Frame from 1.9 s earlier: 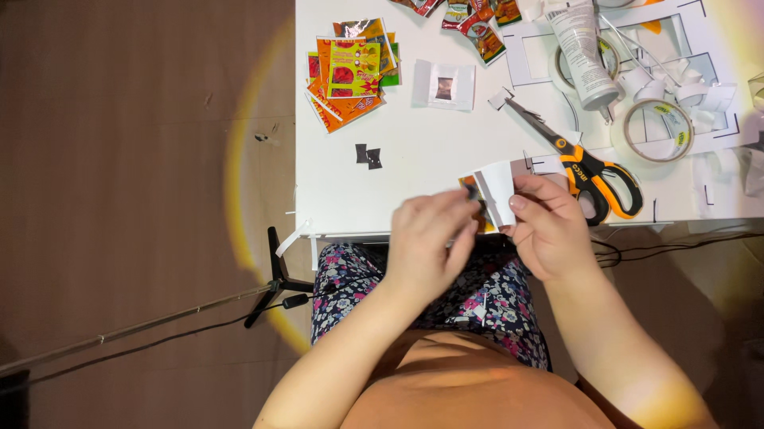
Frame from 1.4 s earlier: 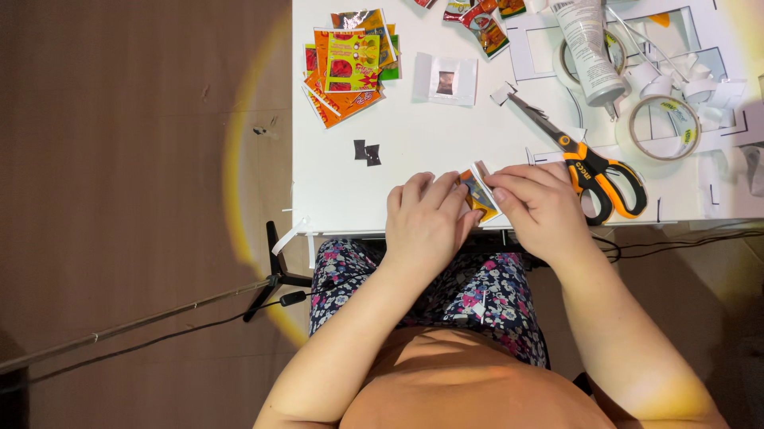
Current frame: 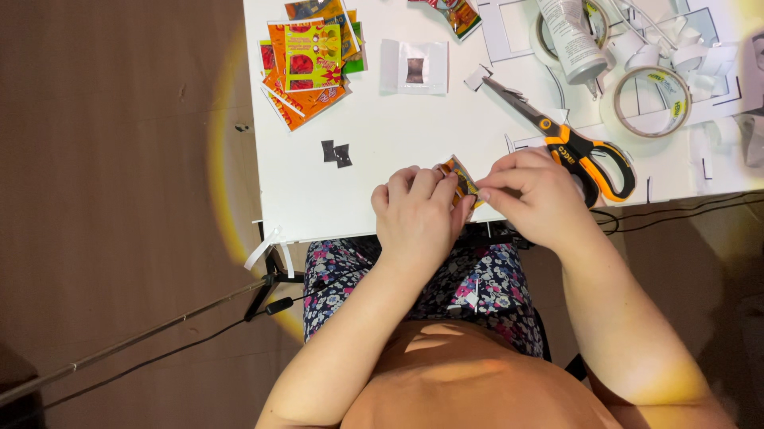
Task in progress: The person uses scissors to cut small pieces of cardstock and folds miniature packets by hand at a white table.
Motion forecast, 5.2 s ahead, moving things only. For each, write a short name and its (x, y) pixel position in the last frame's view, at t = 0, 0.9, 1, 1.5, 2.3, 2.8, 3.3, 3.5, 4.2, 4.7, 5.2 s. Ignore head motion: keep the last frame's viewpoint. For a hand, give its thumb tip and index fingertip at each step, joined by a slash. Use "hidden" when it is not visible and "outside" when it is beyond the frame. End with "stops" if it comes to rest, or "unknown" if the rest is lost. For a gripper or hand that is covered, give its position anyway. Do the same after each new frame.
yellow and blue printed paper packet: (462, 182) (463, 180) (463, 181) (464, 181) (461, 180) (461, 175) (455, 198) (460, 202) (464, 229) (465, 230) (458, 196)
left hand: (467, 197)/(453, 179) (465, 195)/(454, 175) (466, 196)/(453, 176) (467, 195)/(452, 183) (466, 195)/(451, 178) (480, 207)/(449, 175) (420, 205)/(436, 223) (423, 213)/(442, 234) (439, 232)/(437, 215) (444, 238)/(442, 225) (448, 216)/(442, 202)
right hand: (485, 189)/(482, 187) (478, 181)/(477, 173) (481, 181)/(478, 173) (474, 175)/(477, 168) (492, 193)/(495, 190) (454, 148)/(461, 143) (480, 195)/(475, 172) (473, 208)/(475, 204) (483, 215)/(479, 220) (472, 237)/(480, 196) (482, 203)/(470, 189)

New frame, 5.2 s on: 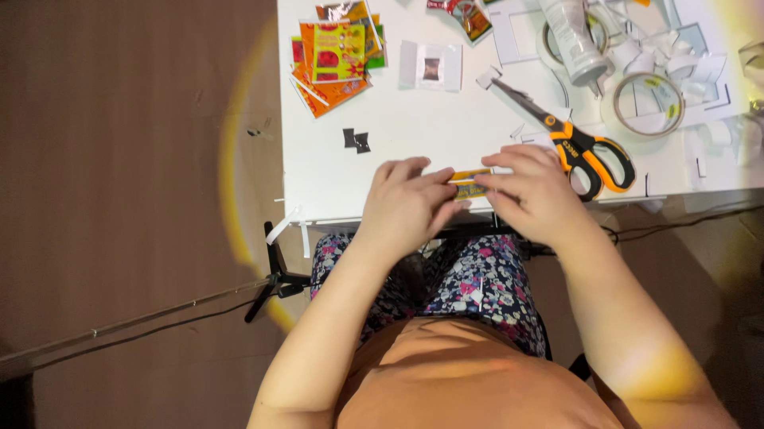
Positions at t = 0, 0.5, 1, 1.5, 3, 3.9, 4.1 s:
yellow and blue printed paper packet: (469, 185) (472, 184) (486, 223) (475, 242) (460, 181) (462, 184) (479, 201)
left hand: (460, 201)/(454, 190) (455, 194)/(457, 185) (479, 236)/(471, 216) (468, 236)/(460, 234) (468, 207)/(469, 192) (462, 206)/(469, 196) (475, 206)/(477, 200)
right hand: (491, 192)/(480, 180) (473, 212)/(473, 183) (487, 231)/(492, 212) (487, 243)/(489, 248) (476, 177)/(480, 174) (499, 200)/(502, 196) (504, 201)/(502, 178)

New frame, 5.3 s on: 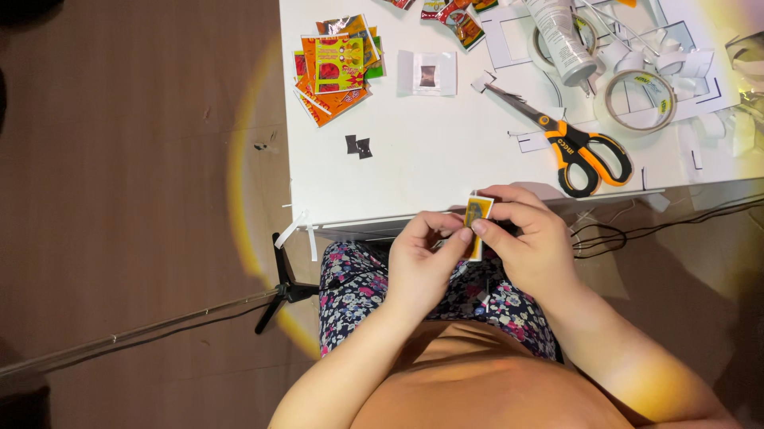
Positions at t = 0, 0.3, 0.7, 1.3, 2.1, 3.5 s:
yellow and blue printed paper packet: (476, 224) (473, 241) (451, 238) (448, 237) (450, 246) (410, 192)
orange and black scissors: (553, 126) (553, 126) (553, 126) (553, 126) (553, 126) (485, 241)
left hand: (467, 233)/(460, 226) (474, 251)/(467, 199) (405, 213)/(454, 184) (443, 228)/(448, 189) (456, 249)/(447, 199) (421, 188)/(399, 161)
right hand: (474, 221)/(480, 220) (475, 238)/(482, 240) (477, 255)/(450, 249) (483, 242)/(476, 230) (581, 169)/(585, 139) (475, 295)/(468, 232)

